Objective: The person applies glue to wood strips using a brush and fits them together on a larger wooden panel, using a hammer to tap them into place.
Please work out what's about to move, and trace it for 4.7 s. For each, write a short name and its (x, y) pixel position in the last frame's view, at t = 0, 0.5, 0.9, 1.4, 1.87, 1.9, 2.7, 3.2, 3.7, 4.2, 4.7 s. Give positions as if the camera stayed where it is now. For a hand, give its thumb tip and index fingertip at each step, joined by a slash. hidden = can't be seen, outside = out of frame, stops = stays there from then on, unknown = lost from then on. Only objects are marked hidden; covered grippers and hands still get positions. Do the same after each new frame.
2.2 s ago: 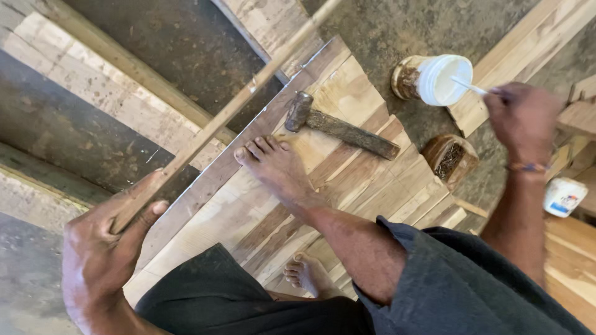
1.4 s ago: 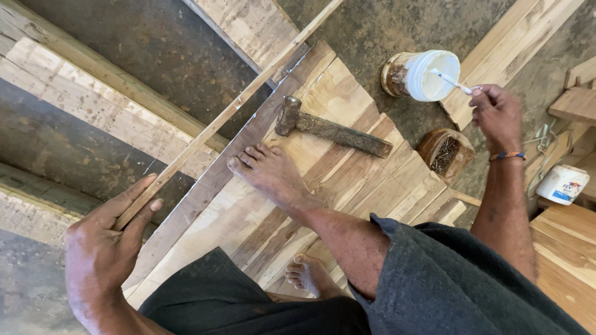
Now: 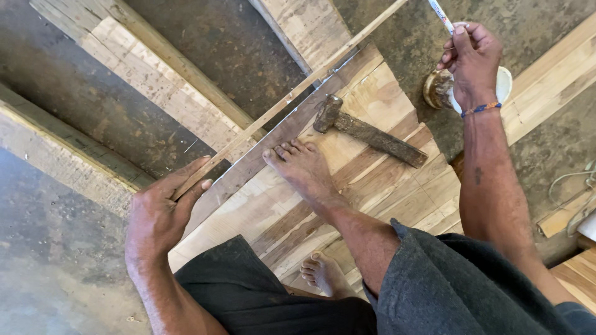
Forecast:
long thin wooden strip: (290, 96) (290, 99) (287, 101) (288, 101) (286, 101) (284, 102) (267, 107) (269, 108) (267, 110) (265, 111) (212, 128)
white glue brush: (444, 19) (431, 27) (417, 31) (408, 41) (396, 52) (400, 50) (384, 46) (383, 57) (387, 52) (385, 52) (437, 33)
left hand: (209, 181)/(203, 158) (213, 184)/(205, 161) (213, 185)/(206, 161) (212, 184)/(205, 161) (207, 188)/(201, 166) (206, 188)/(200, 166) (185, 193)/(176, 171) (186, 194)/(176, 173) (186, 194)/(177, 173) (186, 195)/(176, 174) (78, 233)/(75, 230)
right hand: (456, 23)/(449, 27) (417, 39)/(419, 26) (291, 164)/(272, 152) (274, 162)/(270, 154) (274, 162)/(273, 152) (275, 163)/(273, 153) (274, 160)/(268, 150) (273, 160)/(269, 150) (280, 163)/(268, 150) (272, 162)/(268, 151) (272, 162)/(268, 151)

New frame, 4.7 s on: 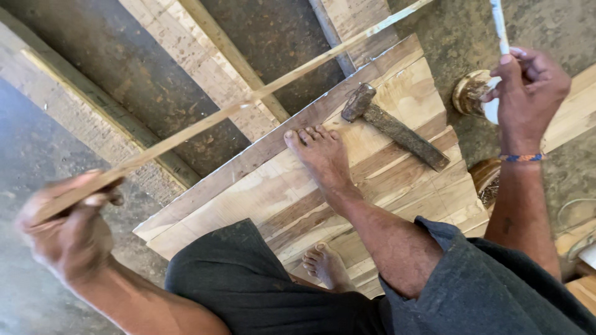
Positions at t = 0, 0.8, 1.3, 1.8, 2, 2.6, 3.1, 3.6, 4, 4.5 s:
long thin wooden strip: (247, 100) (219, 88) (221, 87) (225, 84) (227, 85) (225, 92) (238, 94) stops
white glue brush: (502, 33) (568, 115) (552, 101) (555, 96) (561, 110) (577, 46) outside (474, 1) outside outside
left hand: (101, 188)/(98, 185) (70, 203)/(77, 192) (79, 198)/(83, 193) (77, 194)/(83, 188) (81, 196)/(86, 187) (87, 195)/(74, 196) (94, 190)/(83, 193) stops

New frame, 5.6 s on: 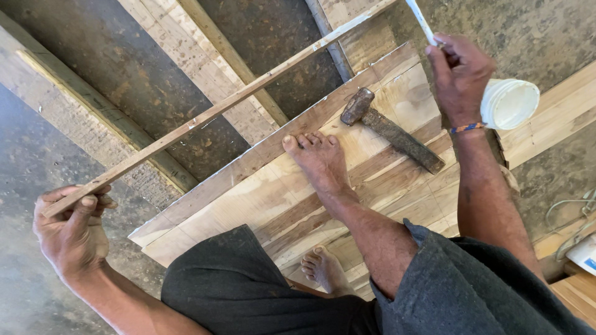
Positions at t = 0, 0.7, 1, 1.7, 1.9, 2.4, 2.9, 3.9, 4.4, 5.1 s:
long thin wooden strip: (233, 100) (232, 98) (233, 99) (233, 99) (232, 98) (233, 99) (234, 99) (229, 100) (232, 102) (283, 78)
white glue brush: (424, 25) (432, 27) (410, 26) (409, 30) (412, 26) (397, 29) (406, 32) (372, 46) (468, 5) (424, 23)
left hand: (91, 196)/(80, 199) (90, 193)/(79, 197) (89, 195)/(79, 198) (90, 195)/(82, 197) (89, 194)/(80, 198) (90, 195)/(81, 198) (91, 194)/(81, 198) (87, 199)/(79, 202) (91, 198)/(80, 201) (181, 159)/(176, 149)
right hand: (286, 142)/(293, 147) (297, 152)/(294, 141) (288, 144)/(298, 146) (288, 143)/(297, 145) (285, 146)/(295, 142) (286, 142)/(296, 143) (286, 141)/(296, 144) (287, 145)/(298, 143) (286, 146)/(296, 147) (296, 153)/(290, 143)

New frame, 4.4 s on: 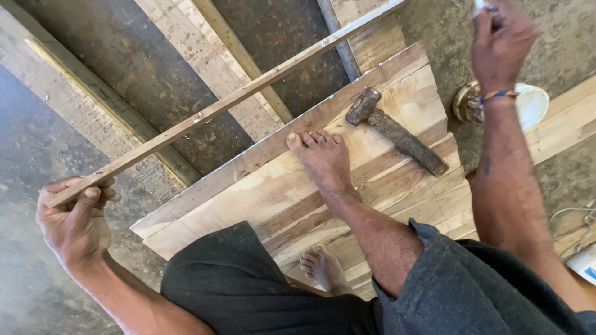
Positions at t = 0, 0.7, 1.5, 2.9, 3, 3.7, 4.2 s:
long thin wooden strip: (237, 96) (290, 73) (296, 70) (299, 64) (299, 63) (294, 63) (301, 69)
white glue brush: (480, 5) (435, 22) (431, 25) (526, 109) (527, 114) (557, 116) (447, 25)
left hand: (93, 188)/(82, 191) (185, 152)/(181, 141) (191, 151)/(183, 132) (190, 139)/(181, 127) (188, 141)/(178, 127) (188, 145)/(179, 127) (193, 150)/(186, 131)
right hand: (291, 143)/(300, 144) (300, 149)/(294, 139) (300, 150)/(296, 141) (311, 150)/(295, 137) (311, 151)/(295, 138) (308, 148)/(295, 137) (300, 147)/(295, 139)

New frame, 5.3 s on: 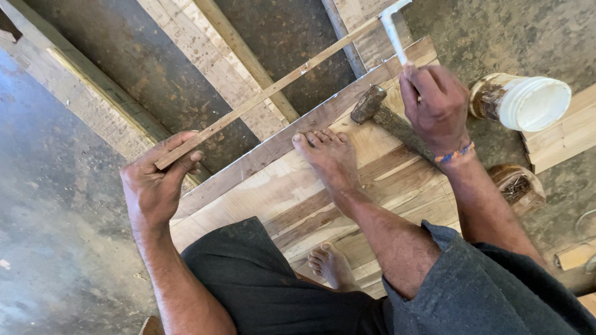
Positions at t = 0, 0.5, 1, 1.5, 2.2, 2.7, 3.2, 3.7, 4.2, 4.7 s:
long thin wooden strip: (304, 68) (304, 69) (302, 71) (307, 70) (304, 70) (309, 71) (304, 63) (341, 59) (348, 55) (345, 53)
white glue brush: (398, 47) (393, 55) (403, 60) (403, 61) (387, 48) (361, 76) outside (547, 107) (561, 112) (569, 116)
left hand: (200, 151)/(189, 133) (199, 154)/(191, 134) (199, 154)/(191, 135) (204, 154)/(197, 134) (201, 157)/(193, 136) (202, 155)/(197, 134) (202, 144)/(204, 138) (258, 137)/(256, 112) (262, 132)/(259, 105) (266, 127)/(262, 107)

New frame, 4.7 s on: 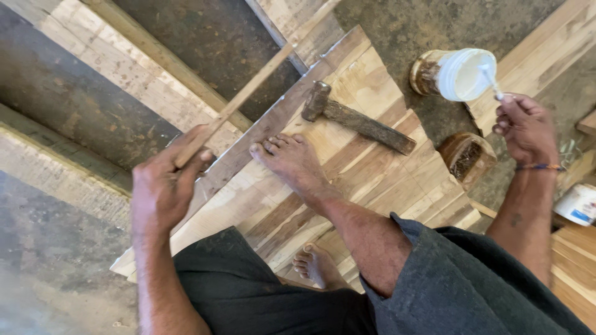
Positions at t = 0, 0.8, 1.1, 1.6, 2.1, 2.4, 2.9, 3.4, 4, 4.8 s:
long thin wooden strip: (275, 62) (290, 65) (288, 63) (287, 66) (282, 69) (281, 71) (281, 70) (278, 73) (279, 75) (280, 78)
white glue brush: (495, 87) (376, 25) (357, 42) (343, 63) (335, 67) (327, 79) (363, 41) (324, 76) (337, 64) (317, 78)
left hand: (210, 151)/(203, 131) (225, 159)/(216, 129) (225, 159)/(216, 129) (224, 159)/(215, 130) (224, 159)/(215, 129) (223, 162)/(214, 133) (223, 162)/(212, 131) (221, 162)/(212, 133) stops
right hand: (265, 157)/(259, 147) (265, 159)/(261, 152) (266, 158)/(258, 149) (264, 159)/(257, 148) (269, 155)/(256, 141) (346, 107)/(353, 107) (263, 162)/(258, 151) (344, 100)/(345, 91) (350, 94)/(350, 90) (333, 105)/(340, 99)

